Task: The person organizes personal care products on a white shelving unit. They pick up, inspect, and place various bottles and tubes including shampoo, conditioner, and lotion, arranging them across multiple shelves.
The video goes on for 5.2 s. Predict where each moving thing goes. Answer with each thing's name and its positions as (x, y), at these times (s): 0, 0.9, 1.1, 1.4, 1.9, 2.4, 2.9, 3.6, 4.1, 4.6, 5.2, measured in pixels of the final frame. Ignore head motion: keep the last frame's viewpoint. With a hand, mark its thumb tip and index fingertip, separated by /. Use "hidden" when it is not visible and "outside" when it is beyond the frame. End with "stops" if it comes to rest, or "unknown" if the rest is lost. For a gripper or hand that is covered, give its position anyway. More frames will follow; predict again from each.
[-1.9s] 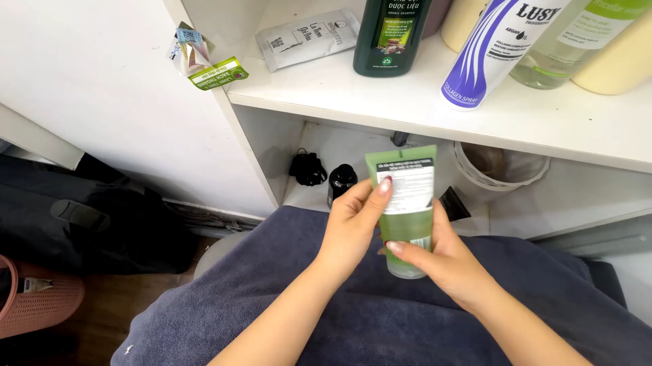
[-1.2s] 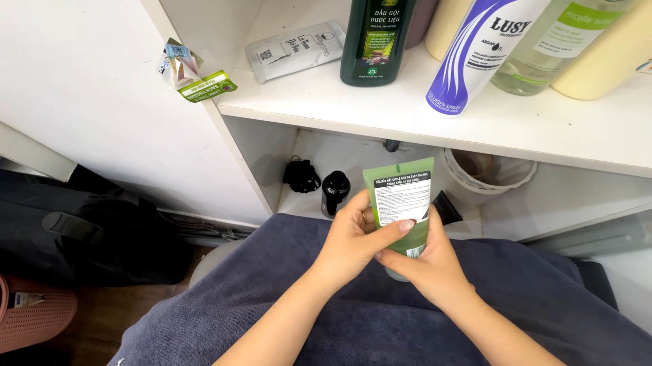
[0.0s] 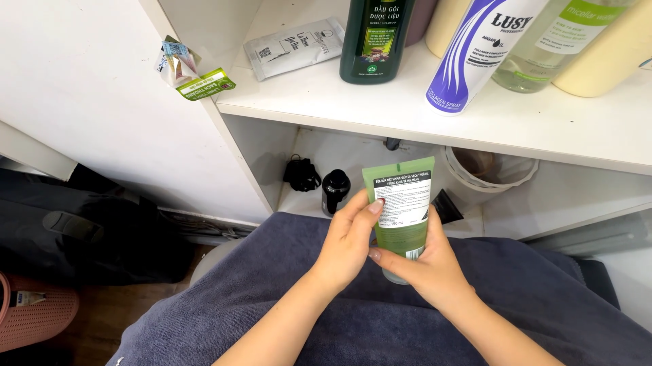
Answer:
green face wash tube: (401, 217) (400, 217) (400, 217) (400, 217) (399, 218) (400, 220) (400, 220) (398, 221) (396, 221) (389, 197) (355, 173)
left hand: (375, 209)/(396, 193) (380, 208)/(396, 196) (380, 207)/(397, 195) (383, 208)/(397, 196) (385, 210)/(397, 198) (378, 209)/(396, 197) (376, 206)/(396, 197) (373, 208)/(392, 193) (372, 206)/(393, 194) (371, 176)/(377, 166) (336, 161)/(340, 160)
right hand: (378, 259)/(396, 196) (376, 259)/(395, 198) (375, 257)/(396, 198) (375, 257)/(396, 198) (375, 259)/(394, 201) (376, 260)/(394, 200) (374, 259)/(395, 204) (372, 259)/(394, 202) (370, 257)/(391, 202) (382, 230)/(388, 184) (396, 195)/(378, 185)

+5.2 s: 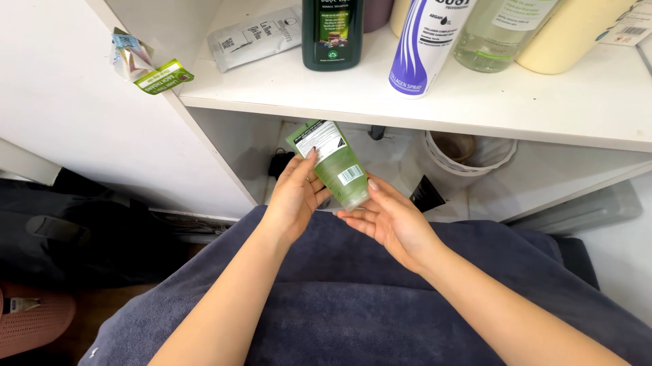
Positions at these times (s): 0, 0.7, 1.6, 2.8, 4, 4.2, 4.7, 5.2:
green face wash tube: (332, 163) (344, 163) (381, 212) (381, 239) (351, 244) (353, 240) (343, 216) (343, 241)
dark brown Cocoon tube: (426, 195) (426, 195) (426, 195) (426, 195) (417, 206) (412, 186) (349, 184) (324, 192)
left hand: (312, 151)/(318, 151) (303, 141)/(320, 155) (372, 239)/(370, 226) (407, 267)/(396, 226) (314, 177)/(346, 204) (330, 177)/(356, 206) (293, 170)/(317, 183) (318, 169)/(315, 173)
right hand: (372, 182)/(356, 174) (398, 168)/(384, 171) (399, 159)/(407, 143) (365, 199)/(356, 213) (431, 194)/(436, 200) (431, 177)/(435, 184) (392, 201)/(384, 210) (356, 216)/(367, 225)

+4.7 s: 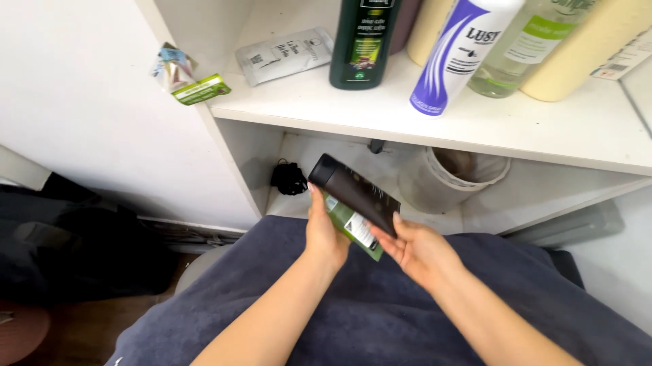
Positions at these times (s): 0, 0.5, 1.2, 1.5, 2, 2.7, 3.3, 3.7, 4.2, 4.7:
green face wash tube: (352, 226) (353, 250) (353, 288) (375, 303) (388, 232) (373, 270) (371, 258) (371, 263) (366, 246) (355, 231)
dark brown Cocoon tube: (356, 195) (335, 202) (385, 249) (385, 252) (476, 153) (406, 164) (401, 161) (412, 163) (409, 175) (383, 192)
left hand: (307, 180)/(327, 193) (333, 180)/(326, 184) (375, 216)/(391, 223) (385, 206)/(419, 243) (414, 255)/(406, 213) (411, 243)/(397, 213) (408, 226)/(387, 201) (411, 233)/(394, 208) (382, 211)/(357, 210) (339, 201)/(321, 216)
right hand: (397, 213)/(389, 221) (366, 226)/(375, 235) (412, 248)/(360, 221) (401, 268)/(363, 218) (452, 175)/(452, 151) (399, 182)/(405, 154) (389, 202)/(392, 162) (383, 206)/(391, 169) (403, 202)/(415, 158) (389, 190)/(392, 200)

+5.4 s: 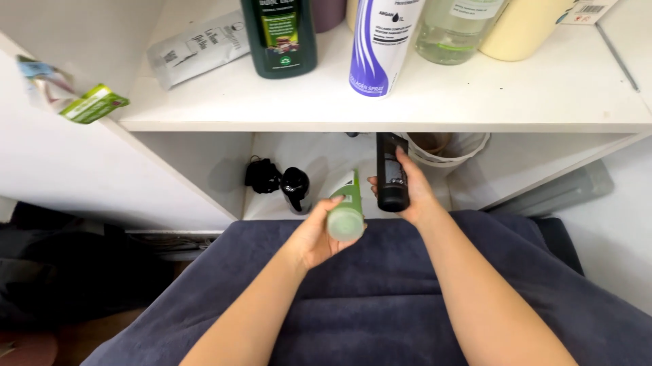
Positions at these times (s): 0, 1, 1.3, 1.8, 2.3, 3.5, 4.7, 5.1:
green face wash tube: (346, 205) (345, 182) (344, 189) (345, 195) (336, 202) hidden hidden hidden
dark brown Cocoon tube: (392, 171) (372, 187) (369, 193) (371, 198) (367, 201) hidden hidden hidden
left hand: (341, 193)/(351, 205) (351, 193)/(339, 181) (347, 201)/(338, 187) (344, 205)/(337, 191) (332, 219)/(322, 200) unknown
right hand: (400, 143)/(385, 165) (366, 187)/(378, 181) (367, 190)/(376, 184) (368, 197)/(379, 189) (364, 215)/(383, 194) unknown

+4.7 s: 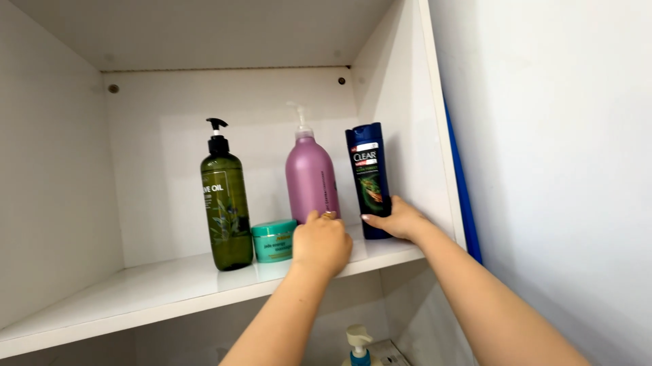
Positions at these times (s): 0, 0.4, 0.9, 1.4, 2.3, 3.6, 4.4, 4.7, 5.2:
blue Clear shampoo bottle: (370, 181) (356, 180) (305, 310) outside outside outside outside outside outside
dark green herbal shampoo bottle: outside outside outside outside outside (311, 349) (311, 351) (311, 342) (311, 342)
pink pump bottle: (312, 183) (303, 190) hidden hidden (281, 192) stops
left hand: (342, 238)/(336, 232) (327, 229)/(312, 224) (318, 347)/(302, 322) outside outside outside outside outside outside/(222, 343)
right hand: (363, 220)/(387, 206) (349, 224)/(370, 211) (317, 363)/(323, 316) outside outside outside outside outside outside/(361, 333)

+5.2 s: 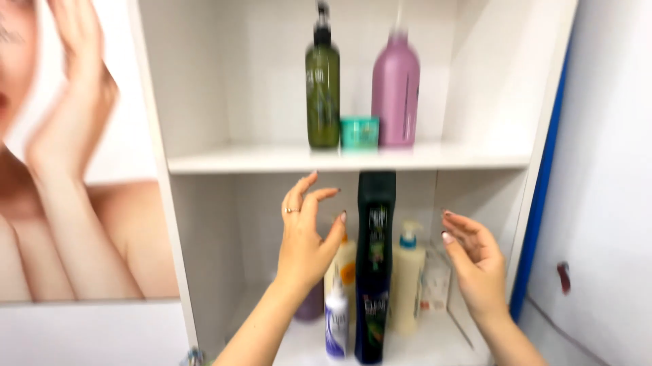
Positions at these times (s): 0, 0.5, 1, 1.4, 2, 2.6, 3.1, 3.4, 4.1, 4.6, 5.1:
olive oil pump bottle: (323, 94) (323, 94) (325, 73) (318, 65) (289, 72) (255, 336) (265, 333) (262, 328) stops
teal round jar: (360, 133) (360, 133) (361, 116) (354, 117) (342, 128) (320, 330) (310, 363) (307, 361) (305, 353) stops
left hand: (341, 221)/(335, 194) (331, 134)/(306, 105) (331, 117)/(297, 95) (348, 94)/(315, 93) (321, 122)/(286, 115) outside/(252, 349) (287, 364)/(252, 346) (284, 357)/(249, 342) (280, 353)/(249, 336) (283, 358)/(252, 340) outside
right hand: (445, 242)/(450, 218) (402, 133)/(404, 112) (355, 108)/(372, 76) (338, 102)/(351, 93) (324, 123)/(344, 108) (306, 345)/(330, 300) outside/(322, 339) outside/(321, 336) outside outside outside

